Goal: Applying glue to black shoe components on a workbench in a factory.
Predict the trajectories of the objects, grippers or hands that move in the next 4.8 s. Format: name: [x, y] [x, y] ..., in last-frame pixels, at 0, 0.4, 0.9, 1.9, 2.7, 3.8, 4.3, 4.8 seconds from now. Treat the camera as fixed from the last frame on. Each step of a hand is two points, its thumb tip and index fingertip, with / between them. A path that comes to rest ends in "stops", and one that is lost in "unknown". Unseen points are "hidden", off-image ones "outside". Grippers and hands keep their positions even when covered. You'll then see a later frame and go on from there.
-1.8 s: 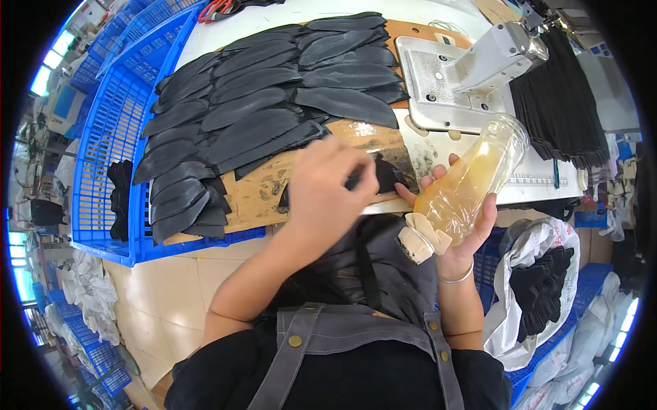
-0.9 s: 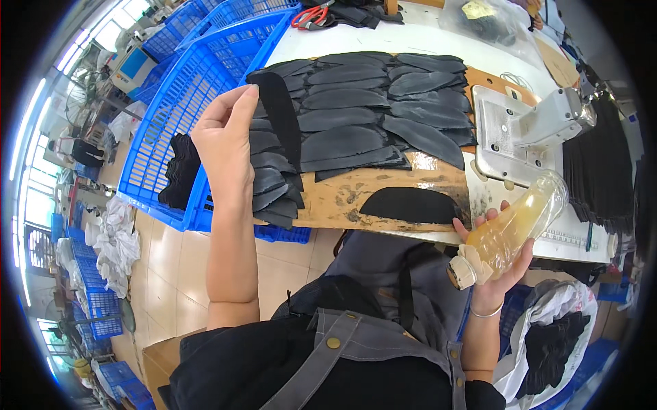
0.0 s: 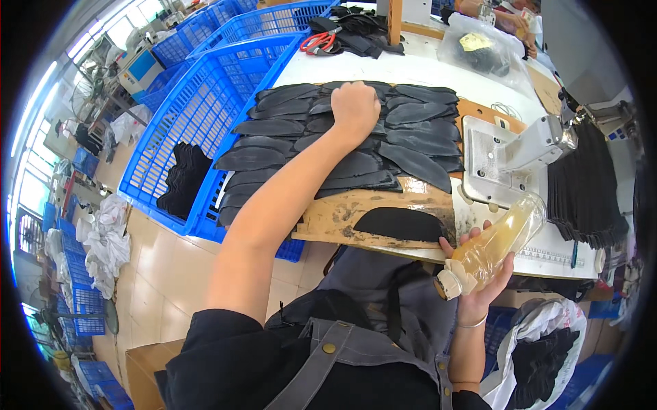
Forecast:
clear plastic bottle of yellow glue: [494, 244] [494, 247] [495, 252] [495, 253] [477, 213] [428, 194] [512, 216] [435, 217]
curved black shoe piece: [326, 119] [355, 116] [352, 115] [358, 112] [347, 110] stops
left hand: [371, 97]/[365, 98] [380, 116]/[365, 105] [380, 107]/[362, 104] [377, 98]/[367, 97] [348, 250]/[355, 231] stops
right hand: [512, 253]/[488, 221] [514, 255]/[491, 223] [515, 260]/[491, 228] [513, 262]/[490, 231] [435, 237]/[476, 170] [381, 222]/[417, 159] [467, 230]/[506, 191] [370, 247]/[407, 171]

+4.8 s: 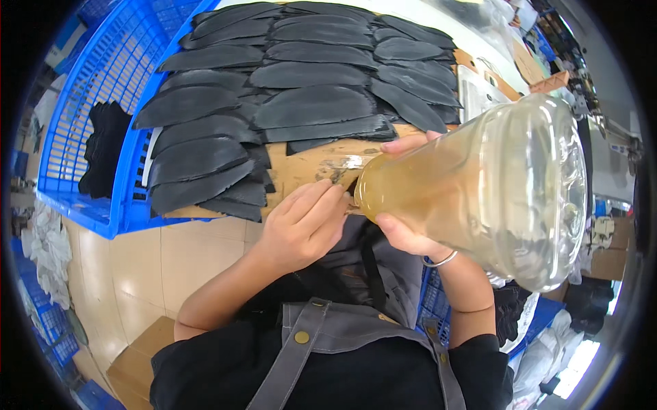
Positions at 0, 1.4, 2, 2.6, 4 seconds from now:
clear plastic bottle of yellow glue: [472, 190] [523, 237] [490, 225] [488, 222] [489, 217]
curved black shoe piece: [352, 188] [352, 188] [375, 177] [357, 177] [303, 85]
left hand: [335, 215]/[342, 200] [407, 206]/[413, 200] [408, 211]/[413, 201] [411, 203]/[417, 199] [335, 98]/[334, 99]
right hand: [379, 220]/[435, 125] [527, 255]/[519, 210] [495, 254]/[469, 199] [493, 249]/[467, 193] [497, 244]/[475, 190]

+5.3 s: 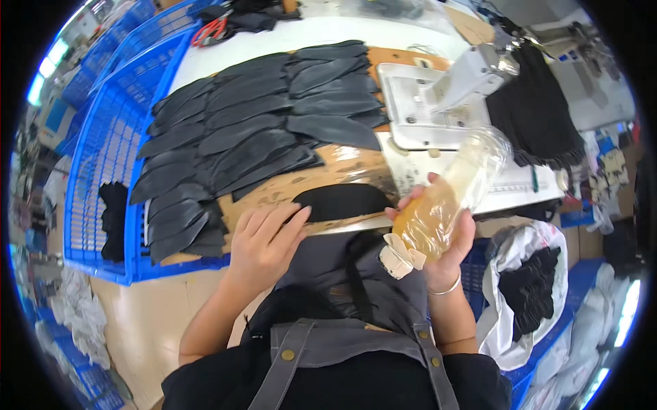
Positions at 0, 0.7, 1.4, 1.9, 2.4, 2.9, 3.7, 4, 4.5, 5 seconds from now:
clear plastic bottle of yellow glue: [448, 201] [388, 155] [356, 166] [491, 185] [377, 190] [535, 210] [541, 213] [538, 223] [518, 228] [501, 228]
left hand: [301, 233]/[302, 215] [301, 240]/[289, 226] [302, 239]/[290, 228] [300, 239]/[288, 228] [297, 242]/[287, 232] [296, 242]/[286, 230] [297, 243]/[285, 236] [294, 232]/[284, 229] [279, 226]/[272, 222] [309, 253]/[314, 248]
right hand: [472, 210]/[432, 171] [352, 192]/[377, 124] [304, 220]/[317, 140] [428, 197]/[472, 144] [304, 237]/[316, 167] [489, 212]/[524, 174] [522, 224]/[539, 183] [550, 229]/[537, 201] [536, 231]/[518, 207] [527, 232]/[510, 204]

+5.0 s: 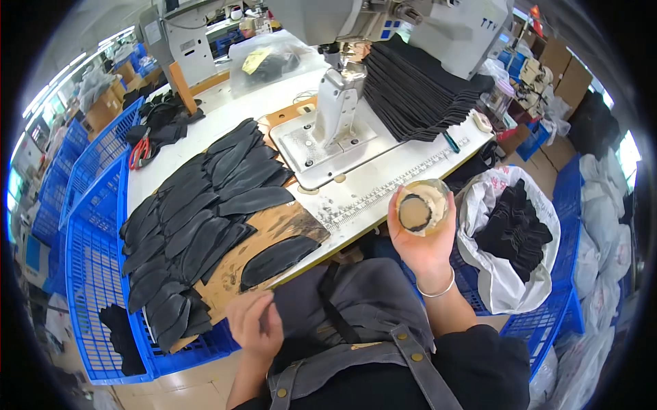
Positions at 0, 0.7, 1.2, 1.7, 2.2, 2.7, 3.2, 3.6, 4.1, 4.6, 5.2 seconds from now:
clear plastic bottle of yellow glue: [422, 206] [352, 274] [351, 291] [370, 256] [360, 286] [376, 278] [389, 267] [395, 265] [403, 268] [399, 272] [399, 273]
translucent plastic bottle cap: hidden hidden hidden hidden hidden hidden hidden [471, 121] [444, 194] [418, 213] [416, 221]
left hand: [269, 303]/[267, 297] [372, 297]/[336, 248] [364, 311]/[348, 256] [326, 228]/[379, 225] [316, 249]/[377, 247] [350, 240]/[392, 251] [370, 247]/[393, 246] [378, 241]/[398, 244] [391, 257]/[406, 246] [393, 263]/[405, 248] [395, 265]/[408, 252]
right hand: [449, 194]/[418, 183] [379, 269]/[332, 283] [409, 278]/[399, 273] [396, 226]/[387, 215] [410, 245]/[410, 234] [417, 244]/[415, 231] [463, 141]/[465, 131] [463, 122]/[471, 112] [452, 207]/[428, 184] [433, 228]/[403, 201] [439, 237]/[400, 218]

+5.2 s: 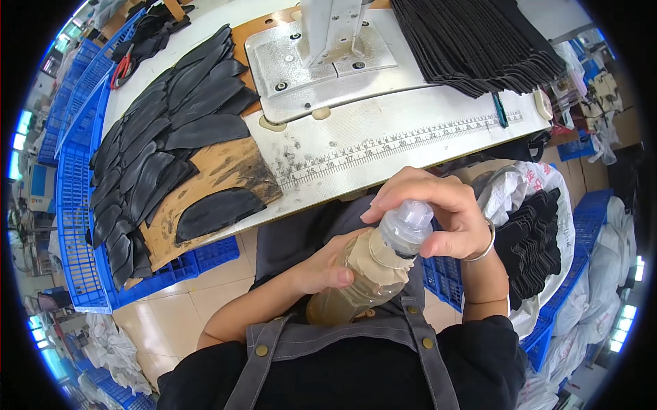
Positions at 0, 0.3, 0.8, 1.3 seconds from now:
clear plastic bottle of yellow glue: [361, 275] [363, 275] [363, 278] [401, 214]
translucent plastic bottle cap: [407, 225] [407, 226] [409, 230] [418, 172]
left hand: [350, 278]/[393, 238] [351, 273]/[393, 243] [354, 275]/[394, 245] [417, 263]/[372, 160]
right hand: [427, 272]/[384, 207] [422, 272]/[387, 210] [419, 268]/[387, 210] [374, 273]/[394, 191]

